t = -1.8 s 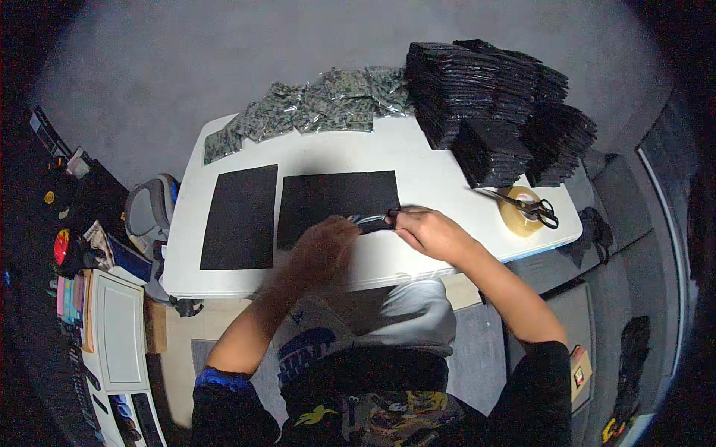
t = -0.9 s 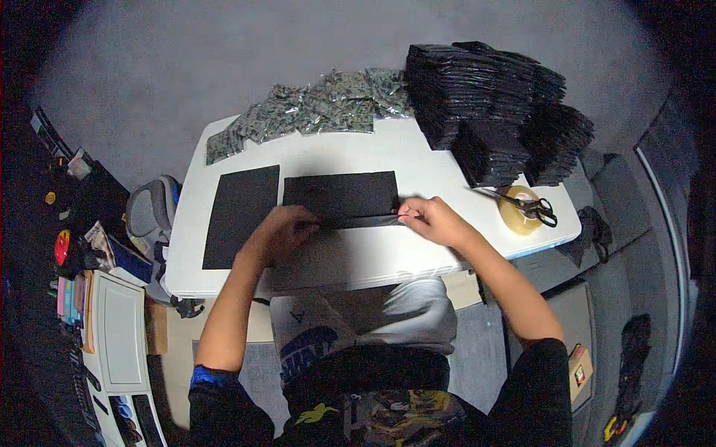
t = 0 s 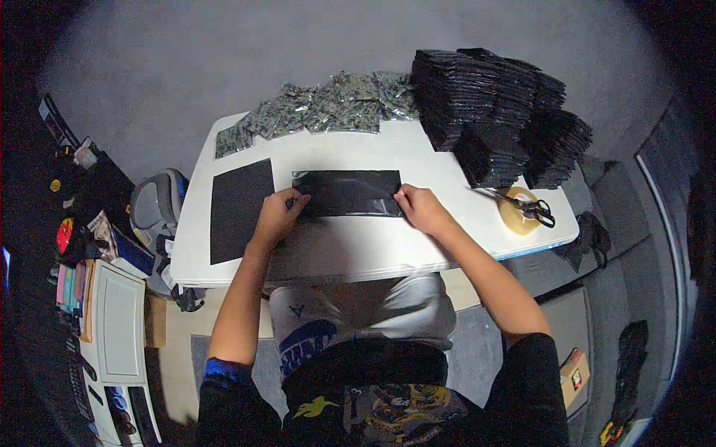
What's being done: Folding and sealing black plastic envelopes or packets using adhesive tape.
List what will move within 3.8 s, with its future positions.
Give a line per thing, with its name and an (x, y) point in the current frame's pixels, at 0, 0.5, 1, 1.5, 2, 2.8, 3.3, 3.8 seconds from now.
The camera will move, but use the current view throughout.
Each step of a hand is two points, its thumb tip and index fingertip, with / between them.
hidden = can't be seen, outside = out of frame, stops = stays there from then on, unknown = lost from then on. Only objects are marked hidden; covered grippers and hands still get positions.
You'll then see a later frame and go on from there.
left hand: (307, 197)/(300, 200) (307, 201)/(304, 198) (302, 198)/(301, 187) (359, 224)/(361, 203) (360, 238)/(355, 231) (329, 239)/(330, 223) (346, 201)/(345, 190) (315, 240)/(320, 228)
right hand: (396, 196)/(401, 199) (396, 199)/(403, 200) (394, 201)/(401, 202) (393, 206)/(400, 205) (396, 245)/(401, 234) (406, 247)/(401, 236) (370, 240)/(369, 196) (396, 246)/(395, 236)

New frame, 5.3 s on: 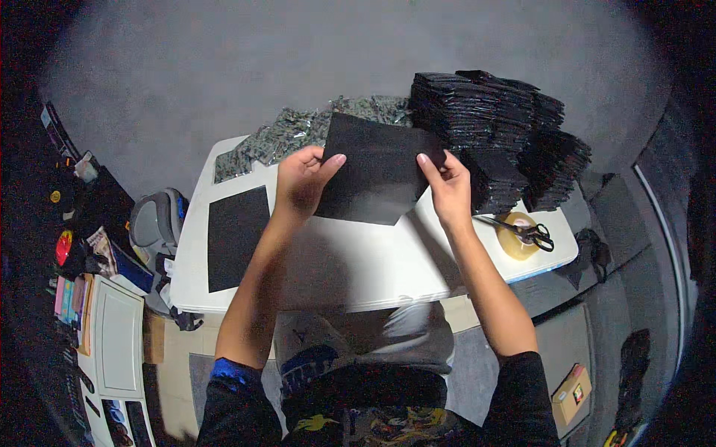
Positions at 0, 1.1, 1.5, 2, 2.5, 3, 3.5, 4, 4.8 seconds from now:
black plastic envelope: (376, 168) (378, 175) (368, 178) (356, 182) (352, 186) (350, 184) (352, 190) (349, 220) (349, 220)
left hand: (339, 162)/(333, 168) (323, 133)/(318, 127) (373, 152)/(355, 142) (314, 159)/(315, 149) (314, 166)/(313, 160) (303, 169)/(303, 165) (301, 170)/(302, 165) (281, 240)/(291, 228) (384, 216)/(365, 189)
right hand: (418, 157)/(417, 161) (419, 143)/(416, 155) (394, 189)/(398, 170) (418, 188)/(421, 192) (421, 187)/(427, 199) (426, 175)/(432, 185) (424, 171)/(426, 179) (421, 241)/(420, 236) (380, 215)/(383, 190)

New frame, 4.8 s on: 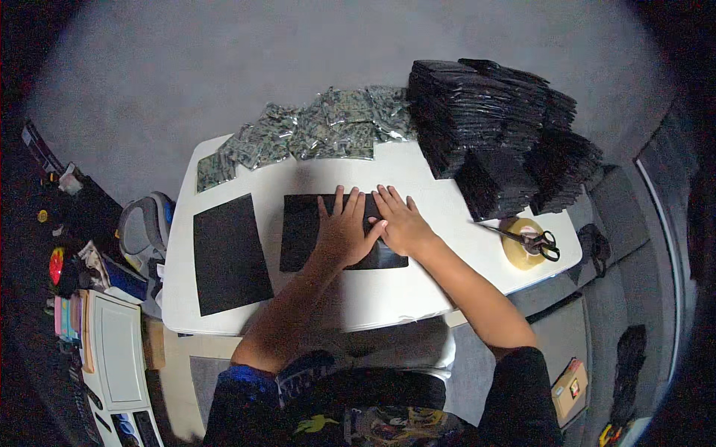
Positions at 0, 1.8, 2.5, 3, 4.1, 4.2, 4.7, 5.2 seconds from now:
right hand: (375, 221)/(378, 193) (366, 234)/(369, 201) (376, 247)/(381, 210) (386, 271)/(383, 235) (410, 260)/(413, 254) (410, 264)/(412, 254) (401, 259)/(404, 254) (404, 257)/(406, 253)

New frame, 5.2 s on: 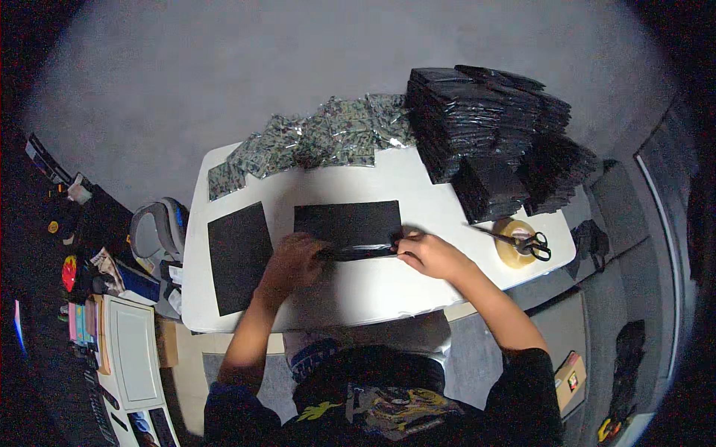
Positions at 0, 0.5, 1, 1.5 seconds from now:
left hand: (321, 259)/(322, 248) (356, 250)/(353, 245) (358, 248)/(350, 247) (357, 243)/(351, 242)
right hand: (403, 259)/(405, 254) (401, 248)/(403, 246) (403, 240)/(402, 239) (396, 232)/(400, 232)

